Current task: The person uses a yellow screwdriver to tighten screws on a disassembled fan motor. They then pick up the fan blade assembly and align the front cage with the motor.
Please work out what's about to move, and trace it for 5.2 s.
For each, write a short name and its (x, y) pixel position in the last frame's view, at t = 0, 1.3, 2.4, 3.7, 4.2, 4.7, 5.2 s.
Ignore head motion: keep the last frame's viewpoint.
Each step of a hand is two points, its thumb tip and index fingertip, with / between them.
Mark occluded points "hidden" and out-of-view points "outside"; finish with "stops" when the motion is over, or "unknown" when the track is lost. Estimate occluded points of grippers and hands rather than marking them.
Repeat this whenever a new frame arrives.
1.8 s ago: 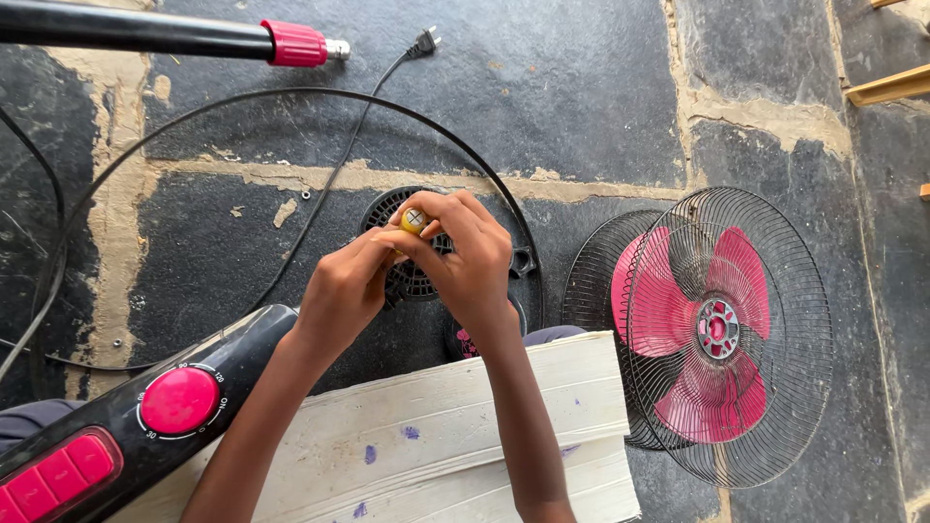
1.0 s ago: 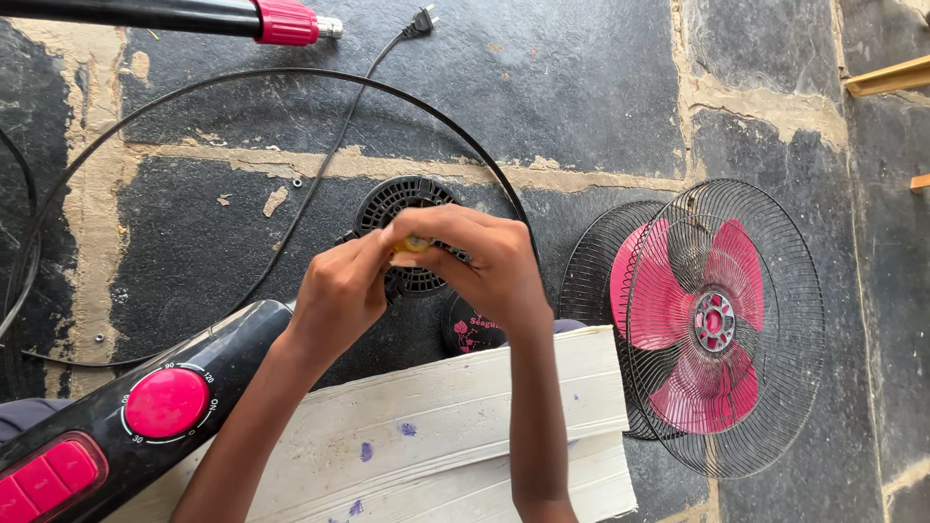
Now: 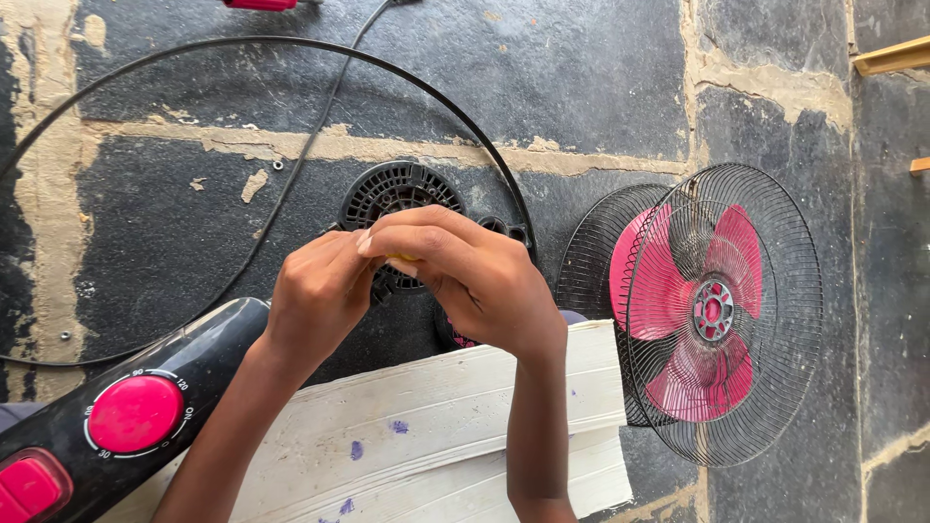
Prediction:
yellow screwdriver: (403, 257) (380, 252) (389, 260) (376, 243) (276, 247) (305, 245) (325, 232)
left hand: (382, 248)/(380, 245) (364, 247)/(375, 231) (372, 251)/(374, 244) (371, 246)/(370, 235) (311, 273)/(277, 256) (309, 277)/(282, 259) (314, 269)/(292, 248)
right hand: (405, 260)/(374, 240) (388, 243)/(365, 222) (375, 263)/(360, 239) (419, 262)/(414, 203) (509, 244)/(507, 244) (517, 233)/(507, 228) (502, 245)/(508, 236)

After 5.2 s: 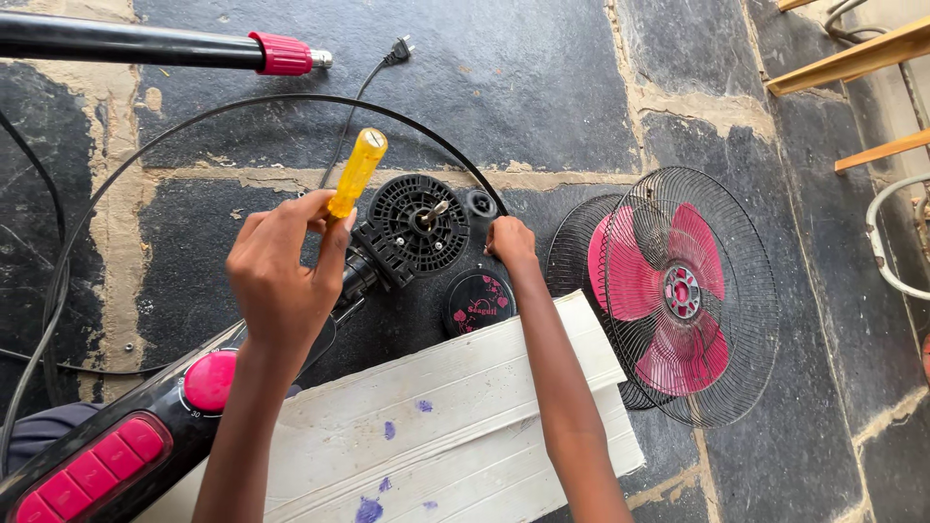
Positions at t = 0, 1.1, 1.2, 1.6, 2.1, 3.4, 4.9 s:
yellow screwdriver: (350, 186) (363, 190) (365, 189) (371, 188) (373, 191) (384, 185) (433, 156)
small silver screw: hidden (470, 209) (458, 201) (423, 190) (418, 198) (402, 188) hidden
left hand: (343, 218)/(328, 197) (355, 218)/(356, 221) (357, 218)/(358, 223) (362, 218)/(364, 225) (369, 219)/(370, 226) (379, 218)/(378, 219) (421, 199)/(405, 181)
right hand: (487, 252)/(492, 244) (472, 219)/(474, 205) (462, 213)/(463, 200) (423, 201)/(420, 187) (418, 206)/(413, 195) (423, 163)/(406, 147) (442, 155)/(430, 92)

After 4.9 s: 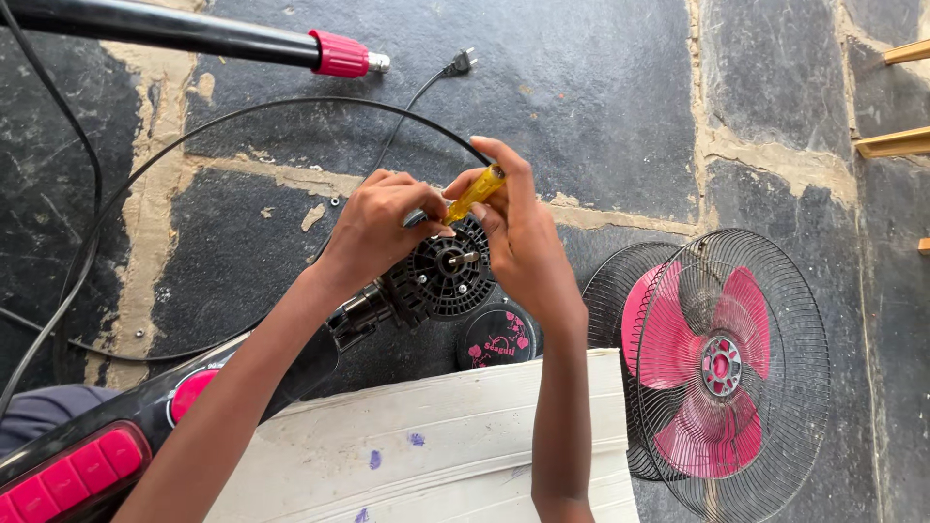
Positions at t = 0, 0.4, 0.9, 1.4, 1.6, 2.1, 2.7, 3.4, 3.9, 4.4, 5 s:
yellow screwdriver: (471, 198) (466, 196) (464, 195) (462, 196) (464, 197) (462, 197) (462, 203) (457, 199) (456, 198) (456, 203) (454, 215)
left hand: (452, 235)/(438, 215) (450, 230)/(436, 212) (450, 231)/(435, 213) (448, 231)/(434, 212) (448, 235)/(430, 216) (445, 232)/(429, 216) (443, 229)/(429, 208) (445, 224)/(435, 208) (447, 222)/(439, 215) (449, 231)/(451, 199) (447, 230)/(453, 207)
right hand: (480, 202)/(479, 138) (471, 203)/(468, 141) (470, 204)/(461, 145) (470, 206)/(458, 149) (467, 207)/(461, 153) (464, 206)/(460, 162) (462, 212)/(460, 180) (445, 211)/(452, 166) (452, 215)/(458, 168) (446, 213)/(454, 176) (460, 216)/(447, 177)

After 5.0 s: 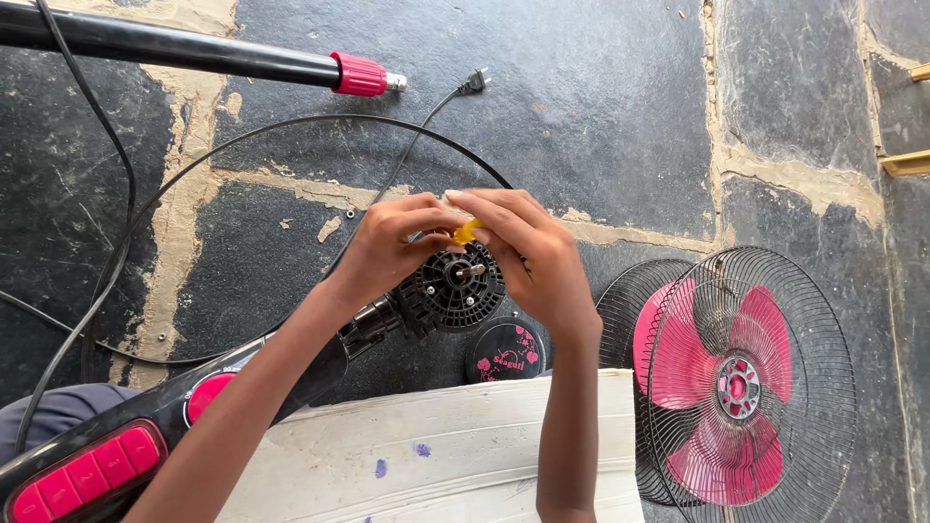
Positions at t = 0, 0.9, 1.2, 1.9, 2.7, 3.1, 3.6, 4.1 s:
left hand: (459, 247)/(465, 225) (446, 245)/(463, 220) (447, 250)/(466, 219) (451, 248)/(457, 220) (461, 247)/(438, 225) (460, 245)/(439, 222) (450, 241)/(438, 219) (451, 242)/(452, 222)
right hand: (470, 233)/(458, 195) (458, 247)/(455, 207) (459, 230)/(473, 205) (440, 230)/(454, 203) (460, 225)/(434, 210) (453, 211)/(442, 207) (435, 209)/(436, 197) (431, 217)/(441, 199)

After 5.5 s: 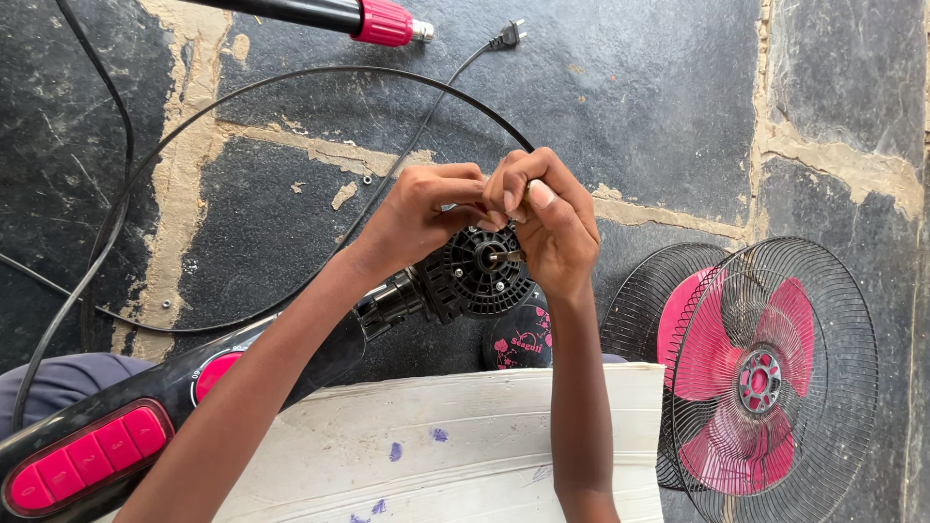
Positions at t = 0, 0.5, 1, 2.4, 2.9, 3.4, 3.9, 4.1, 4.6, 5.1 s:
yellow screwdriver: (511, 198) (512, 195) (511, 197) (503, 206) (514, 223) (522, 207) (526, 205) (501, 223) (457, 147) (452, 150)
left hand: (491, 219)/(505, 210) (489, 218)/(503, 209) (488, 217)/(499, 213) (492, 215)/(487, 207) (491, 228)/(479, 209) (485, 225)/(480, 207) (495, 229)/(477, 216) (484, 235)/(486, 205) (471, 201)/(464, 180) (466, 196)/(458, 178)
right hand: (542, 188)/(514, 200) (542, 182)/(516, 198) (543, 186)/(516, 197) (527, 202)/(508, 217) (546, 209)/(510, 237) (559, 204)/(521, 224) (558, 201)/(519, 214) (582, 214)/(526, 200) (542, 275)/(554, 278) (535, 292)/(541, 294)

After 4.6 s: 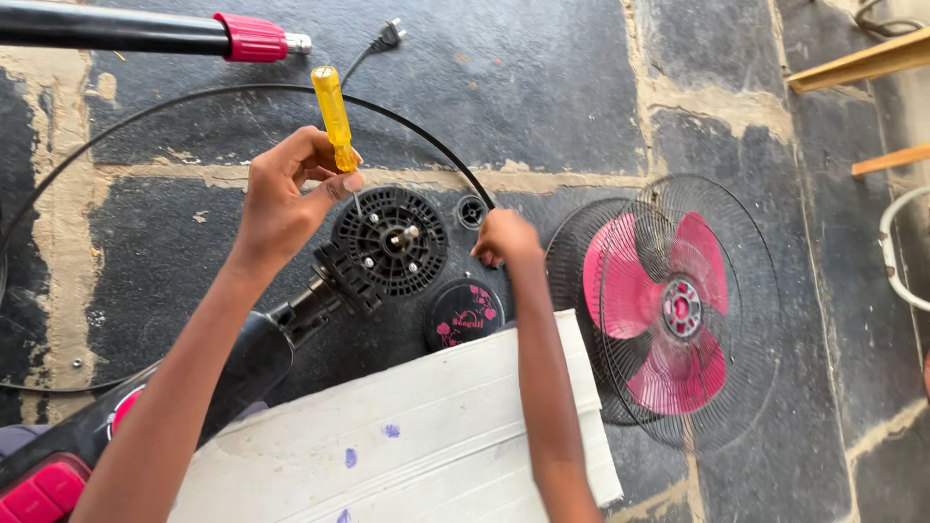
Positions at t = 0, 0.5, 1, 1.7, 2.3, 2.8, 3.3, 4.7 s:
yellow screwdriver: (337, 131) (336, 135) (337, 136) (336, 135) (347, 137) (349, 137) (346, 136) (370, 152)
small silver screw: hidden hidden (433, 213) (416, 233) stops
left hand: (364, 180)/(353, 162) (361, 177)/(350, 162) (355, 177)/(349, 165) (352, 174)/(345, 163) (363, 182)/(351, 164) (364, 182)/(352, 164) (363, 181)/(353, 168) (375, 190)/(376, 168)
right hand: (475, 252)/(486, 252) (474, 271)/(480, 271) (444, 216)/(438, 201) (424, 237)/(414, 227) (422, 241)/(409, 225) (420, 234)/(416, 225) (419, 235)/(418, 225) (403, 195)/(412, 147)

